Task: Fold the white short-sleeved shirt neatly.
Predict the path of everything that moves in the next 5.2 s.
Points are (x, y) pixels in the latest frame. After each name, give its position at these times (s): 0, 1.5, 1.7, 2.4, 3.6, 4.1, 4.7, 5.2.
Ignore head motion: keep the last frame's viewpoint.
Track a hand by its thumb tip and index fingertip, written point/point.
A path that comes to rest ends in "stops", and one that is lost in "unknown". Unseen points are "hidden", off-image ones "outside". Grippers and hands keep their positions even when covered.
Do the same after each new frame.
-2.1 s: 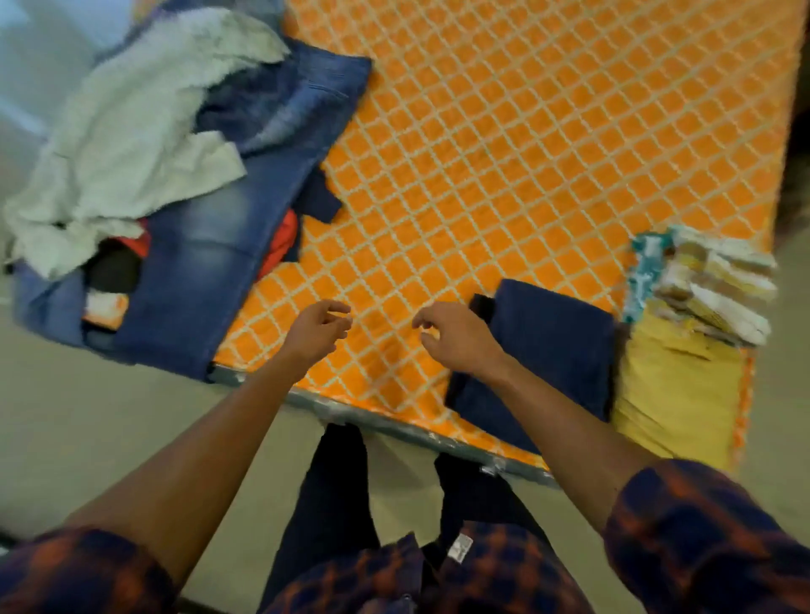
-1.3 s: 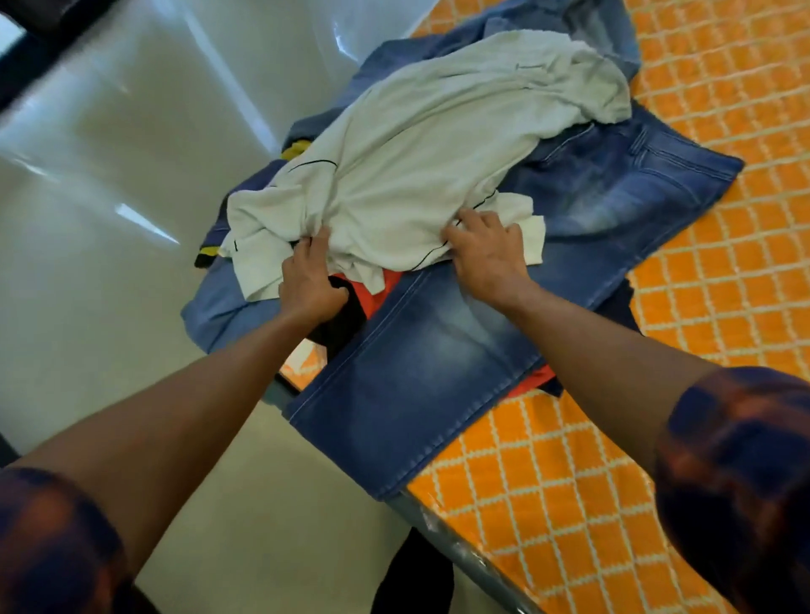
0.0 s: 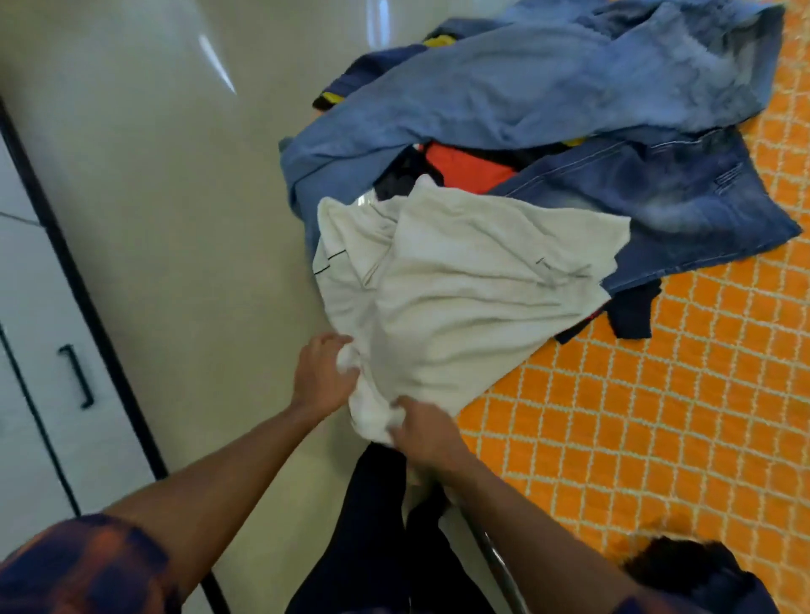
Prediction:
white short-sleeved shirt: (449, 291) (436, 308) (444, 312) (357, 351) outside outside (617, 357) (606, 312)
left hand: (353, 368)/(351, 346) (384, 271)/(388, 255) (377, 260)/(399, 229) (263, 353)/(203, 307) outside outside (712, 129)/(643, 111) (511, 319)/(523, 276)
right hand: (390, 427)/(396, 404) (485, 260)/(465, 210) (403, 252)/(397, 239) outside/(6, 370) (290, 600)/(290, 547) outside outside (604, 432)/(612, 438)

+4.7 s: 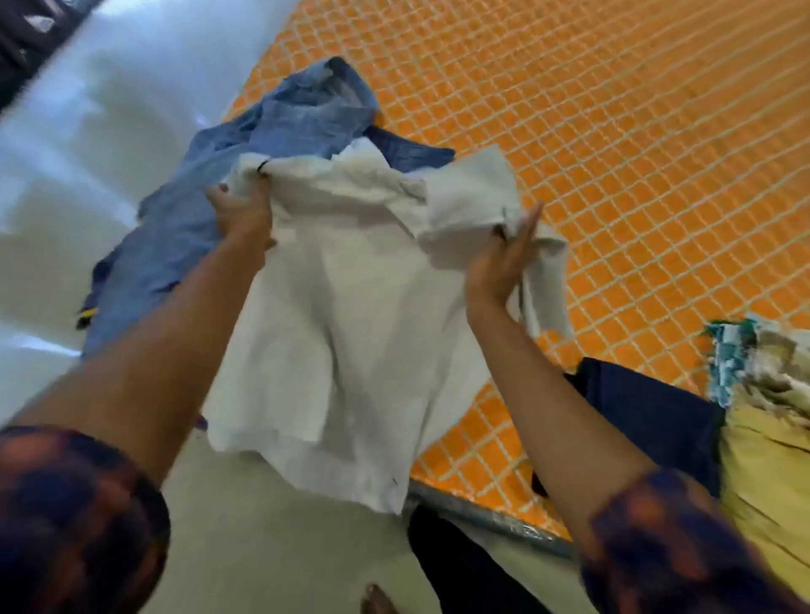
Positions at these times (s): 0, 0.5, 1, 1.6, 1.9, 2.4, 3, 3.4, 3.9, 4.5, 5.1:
white short-sleeved shirt: (367, 317) (384, 288) (376, 287) (364, 294) (350, 313) (354, 310) (388, 290) (397, 297) (393, 339) (400, 338) (414, 342)
left hand: (258, 178)/(236, 189) (330, 344)/(316, 311) (273, 354)/(284, 324) (221, 311)/(234, 298) (184, 349)/(197, 350) (329, 342)/(333, 331) (500, 349)/(512, 308) (500, 366)/(523, 325) (525, 326)/(542, 316) (552, 302)/(549, 301) (541, 316)/(545, 314)
right hand: (505, 229)/(542, 209) (452, 359)/(465, 358) (373, 438)/(411, 406) (403, 446)/(402, 418) (377, 510)/(381, 467) (436, 380)/(467, 367) (562, 344)/(567, 330) (538, 343)/(550, 349) (522, 369)/(540, 355) (525, 374)/(525, 384) (528, 344)/(539, 356)

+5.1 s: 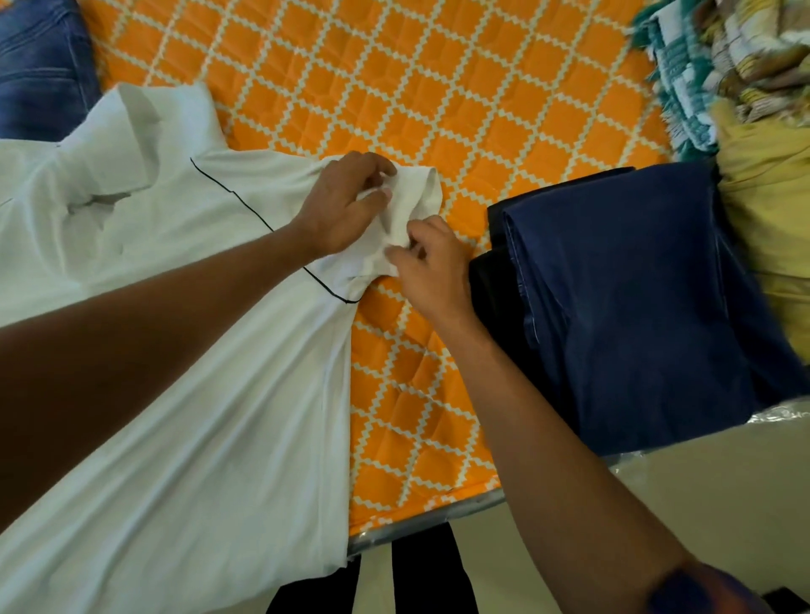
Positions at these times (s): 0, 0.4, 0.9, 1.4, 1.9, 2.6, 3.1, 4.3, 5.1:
white short-sleeved shirt: (215, 380) (212, 397) (142, 334) (87, 356) (132, 405) (105, 410) (114, 408) (100, 405) (126, 424)
left hand: (384, 191)/(392, 181) (407, 228)/(408, 177) (360, 249)/(346, 200) (194, 249)/(208, 217) outside outside outside outside outside
right hand: (393, 249)/(415, 259) (406, 278)/(413, 283) (399, 277)/(446, 272) (234, 279)/(257, 235) (53, 270)/(39, 251) outside outside outside outside

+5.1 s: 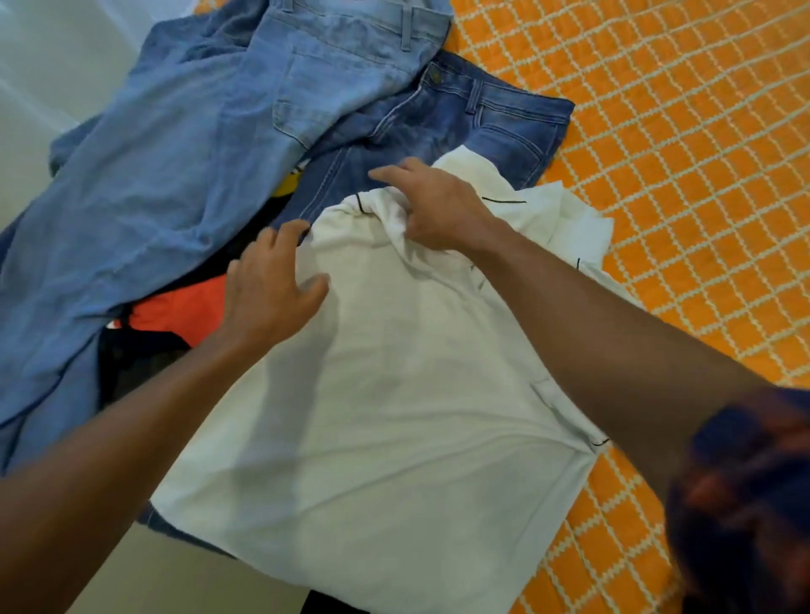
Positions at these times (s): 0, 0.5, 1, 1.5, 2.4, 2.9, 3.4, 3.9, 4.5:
white short-sleeved shirt: (392, 392) (410, 432) (463, 442) (494, 440) (512, 461) (487, 480) (472, 518) (467, 516) (466, 510)
left hand: (322, 278)/(303, 227) (280, 409)/(279, 399) (381, 563)/(390, 510) outside (316, 590)/outside (319, 604)/(300, 611) outside/(288, 594) outside/(282, 604) outside/(316, 568)
right hand: (413, 214)/(378, 176) (459, 210)/(438, 208) (599, 289)/(582, 274) (619, 373)/(616, 323) (517, 599)/(525, 572) outside outside outside outside

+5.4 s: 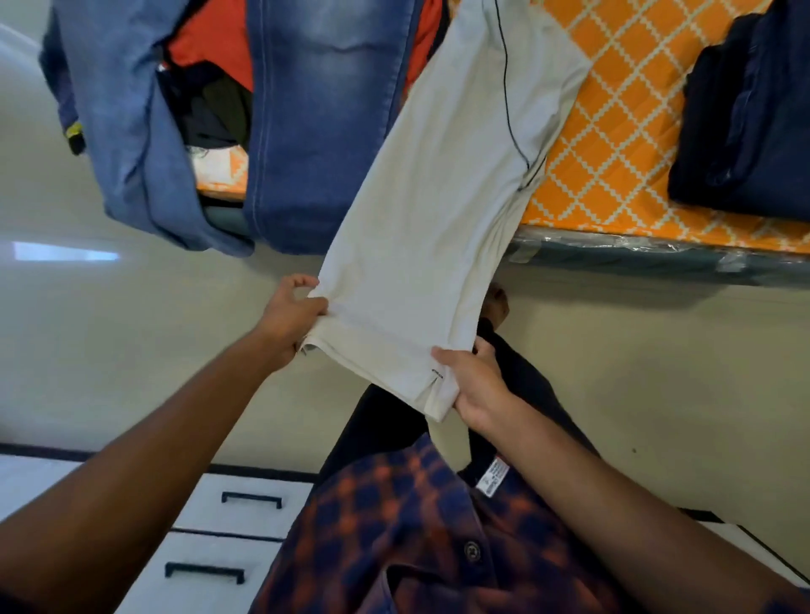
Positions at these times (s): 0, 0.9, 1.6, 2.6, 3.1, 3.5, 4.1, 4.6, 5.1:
white short-sleeved shirt: (443, 209) (484, 116) (477, 176) (474, 156) (481, 119) outside (731, 9) (787, 2) (787, 2)
dark blue faded jeans: (332, 89) (332, 89) (332, 89) (332, 89) (332, 89) (332, 89) (332, 89) (332, 89) outside
left hand: (327, 308)/(319, 287) (466, 157)/(469, 118) (448, 182)/(458, 190) (467, 111)/(417, 79) (488, 75)/(457, 51) outside outside outside (273, 63)/(243, 50)
right hand: (429, 353)/(452, 337) (488, 207)/(496, 164) (553, 212)/(547, 214) (540, 121)/(579, 100) (552, 95)/(569, 68) outside outside outside outside

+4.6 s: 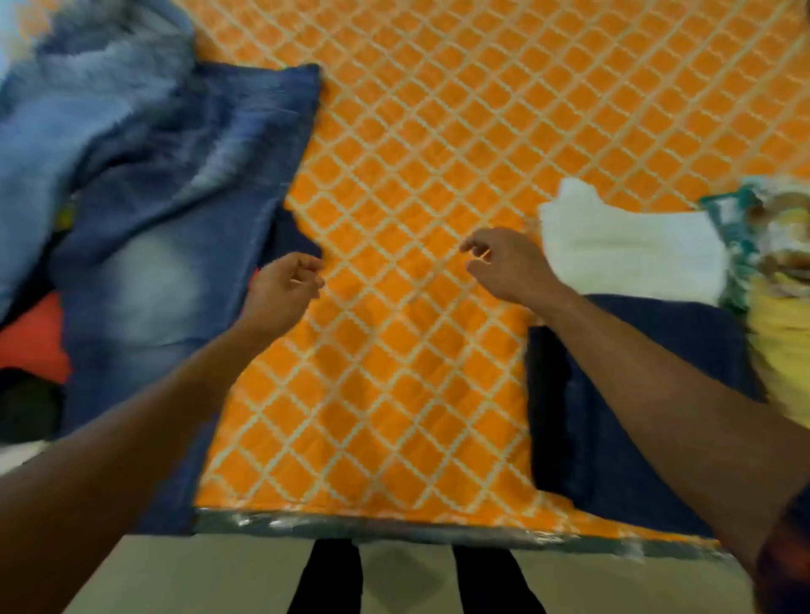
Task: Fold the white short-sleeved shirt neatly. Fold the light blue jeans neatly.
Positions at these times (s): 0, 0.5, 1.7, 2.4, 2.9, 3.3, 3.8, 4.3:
dark blue faded jeans: (165, 247) (119, 282) (72, 353) outside stops
light blue jeans: (70, 120) (70, 120) (70, 120) outside (43, 268) (56, 277) (76, 259) (67, 265)
left hand: (314, 279)/(320, 272) (90, 360)/(67, 345) (84, 390)/(85, 391) (83, 287)/(93, 279) (90, 300)/(71, 255) (193, 338)/(214, 314) (253, 307)/(248, 296) (163, 359)/(143, 282)
right hand: (468, 265)/(462, 255) (210, 272)/(239, 241) (251, 437)/(250, 429) (225, 202)/(216, 218) (214, 246)/(224, 240) (290, 247)/(312, 223) (275, 156)/(277, 158) (259, 93)/(276, 105)

